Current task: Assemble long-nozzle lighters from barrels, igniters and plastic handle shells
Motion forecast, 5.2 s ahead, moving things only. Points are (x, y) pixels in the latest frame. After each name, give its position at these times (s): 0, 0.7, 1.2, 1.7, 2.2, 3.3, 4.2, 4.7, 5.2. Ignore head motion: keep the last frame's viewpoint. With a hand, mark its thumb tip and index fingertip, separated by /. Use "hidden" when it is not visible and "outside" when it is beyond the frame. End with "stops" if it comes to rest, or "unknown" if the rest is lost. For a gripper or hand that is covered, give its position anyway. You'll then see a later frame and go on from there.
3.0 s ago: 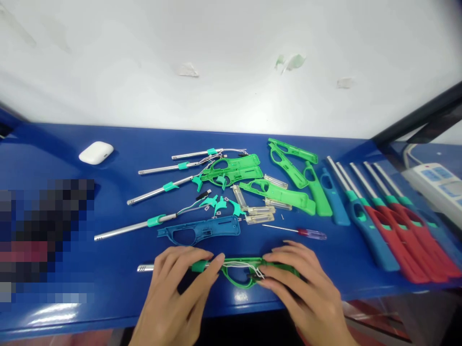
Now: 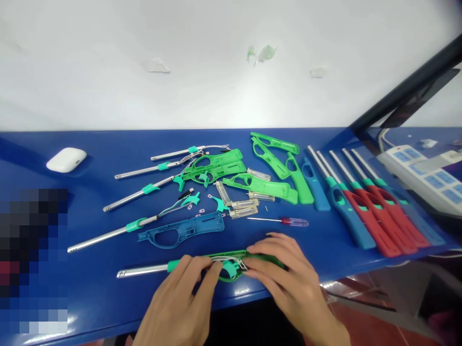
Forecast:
metal barrel with teal collar and wires: (165, 268) (165, 268) (165, 266) (166, 261) (167, 260) stops
left hand: (191, 290)/(217, 265) (211, 262)/(221, 263) (211, 264)/(222, 263) (209, 267)/(222, 267) (209, 265)/(224, 267) (208, 264)/(224, 258) (204, 265)/(225, 257) (209, 266)/(227, 256) (224, 272)/(231, 266)
right hand: (252, 268)/(245, 264) (258, 264)/(248, 262) (253, 267)/(247, 273) (252, 269)/(251, 278) (253, 269)/(258, 278) (255, 270)/(248, 272) (256, 269)/(248, 268) (258, 267)/(249, 268) (265, 274)/(246, 267)

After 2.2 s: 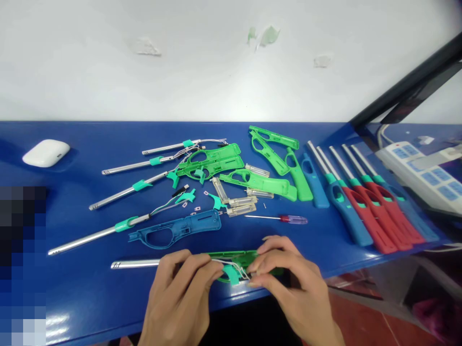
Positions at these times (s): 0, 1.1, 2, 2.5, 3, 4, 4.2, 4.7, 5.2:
teal trigger: (231, 273) (230, 264) stops
left hand: (204, 266)/(220, 268) (204, 265)/(221, 259) (199, 266)/(222, 257) (204, 267)/(224, 256) (220, 274)/(228, 266) (220, 266)/(223, 259) (222, 266)/(222, 260) (222, 265)/(224, 257) (220, 269)/(224, 260)
right hand: (251, 269)/(256, 280) (252, 271)/(246, 273) (253, 269)/(245, 268) (256, 267)/(247, 269) (263, 275)/(244, 268) (265, 265)/(247, 268) (264, 263)/(247, 267) (265, 251)/(247, 251) (250, 255)/(251, 264)

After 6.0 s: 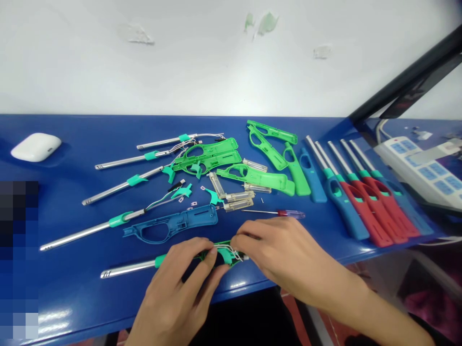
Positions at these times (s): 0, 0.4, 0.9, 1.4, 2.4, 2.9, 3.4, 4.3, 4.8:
metal barrel with teal collar and wires: (152, 264) (152, 264) (150, 264) (151, 263) (143, 270) (135, 289) stops
clear fuel tank: (239, 204) (239, 204) (239, 204) (239, 204) (239, 204) (238, 208) (257, 215) (244, 262) (243, 269)
small metal clip: (193, 204) (193, 204) (193, 204) (193, 204) (193, 204) (193, 204) (198, 216) (213, 255) (216, 261)
left hand: (217, 265)/(220, 253) (215, 264)/(220, 254) (216, 265)/(217, 253) (212, 269)/(221, 253) (205, 263)/(214, 246) (167, 229)/(179, 221) (185, 199)/(191, 205) (202, 254)/(206, 259) (201, 260)/(214, 271)
right hand: (257, 248)/(242, 256) (246, 246)/(240, 256) (246, 253)/(241, 248) (258, 255)/(243, 254) (274, 241)/(261, 231) (241, 208)/(238, 203) (259, 219)/(256, 215) (239, 268)/(233, 263) (235, 270)/(229, 267)

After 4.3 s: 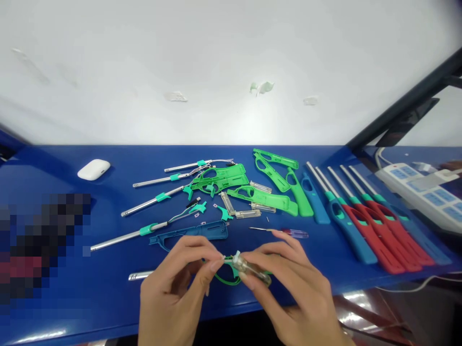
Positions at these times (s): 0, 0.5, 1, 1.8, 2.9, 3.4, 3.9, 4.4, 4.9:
green handle shell, open inner half: (236, 268) (236, 268) (236, 268) (236, 268) (248, 267) (251, 265) (253, 269) stops
metal barrel with teal collar and wires: (173, 272) (173, 272) (173, 272) (173, 272) (175, 270) (177, 267) (180, 266) stops
clear fuel tank: (252, 269) (251, 274) (245, 279) (253, 280) (265, 263) (268, 258) stops
small metal clip: (226, 259) (229, 264) (223, 265) (230, 267) hidden hidden hidden hidden hidden
left hand: (218, 256)/(220, 261) (216, 262)/(228, 271) (207, 265)/(196, 295) (217, 268)/(214, 273) (204, 274)/(224, 261) (240, 255)/(247, 255) (241, 260)/(249, 261) (234, 263)/(249, 261) (237, 262)/(250, 260)
right hand: (247, 273)/(242, 266) (244, 274)/(239, 268) (242, 284)/(229, 267) (247, 283)/(238, 267) (257, 269)/(256, 262) (270, 261)/(260, 248) (265, 261)/(258, 247) (269, 260)/(256, 248) (269, 260)/(255, 250)

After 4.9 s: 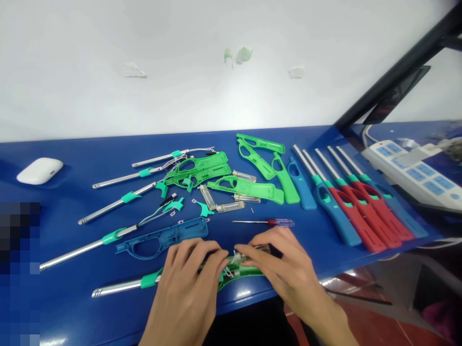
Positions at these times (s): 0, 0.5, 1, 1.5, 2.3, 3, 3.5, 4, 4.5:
green handle shell, open inner half: (234, 269) (233, 269) (232, 272) (232, 272) (234, 271) (226, 267) (227, 266) (226, 268) (220, 272)
metal barrel with teal collar and wires: (142, 283) (143, 282) (144, 284) (144, 282) (143, 280) (134, 279) (134, 278) (133, 280) (127, 286)
clear fuel tank: (250, 255) (251, 261) (252, 263) (252, 267) (252, 266) (243, 262) stops
green handle shell, smooth cover half: (242, 186) (242, 186) (242, 186) (242, 186) (242, 186) (242, 186) (242, 186) (244, 187) (264, 191)
left hand: (216, 262)/(231, 258) (211, 276)/(223, 257) (207, 297)/(223, 279) (206, 297)/(234, 277) (203, 298)/(234, 275) (192, 286)/(227, 269) (195, 285)/(227, 269) (203, 282)/(218, 264) (169, 291)/(185, 274)
right hand: (252, 255)/(237, 247) (253, 261)/(242, 250) (260, 267)/(240, 262) (273, 269)/(239, 261) (264, 284)/(250, 265) (274, 283)/(254, 253) (266, 258)/(252, 248) (266, 201)/(254, 187) (304, 206)/(291, 197)

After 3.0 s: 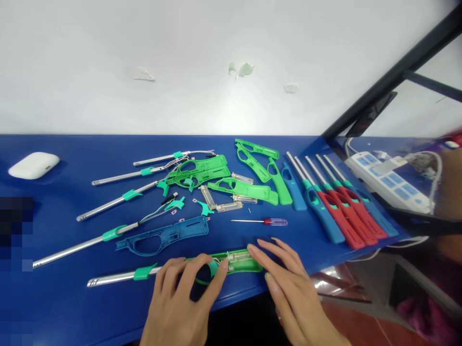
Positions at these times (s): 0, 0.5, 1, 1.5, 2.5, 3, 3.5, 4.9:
green handle shell, open inner half: (227, 262) (227, 262) (227, 262) (223, 265) (225, 260) (226, 270) (225, 269) (228, 273)
green handle shell, smooth cover half: (239, 188) (239, 188) (243, 189) (263, 191) (229, 268) (227, 263) (226, 262) (228, 266)
left hand: (193, 282)/(227, 265) (196, 282)/(227, 265) (204, 278)/(219, 259) (174, 284)/(190, 266) (165, 287)/(189, 263) (164, 274)/(190, 257) (164, 275)/(191, 257) (160, 280)/(190, 260)
right hand: (271, 278)/(252, 249) (264, 254)/(251, 244) (263, 202)/(252, 189) (298, 205)/(286, 198) (260, 276)/(246, 252) (251, 271)/(240, 246) (251, 267)/(239, 243) (248, 271)/(240, 253)

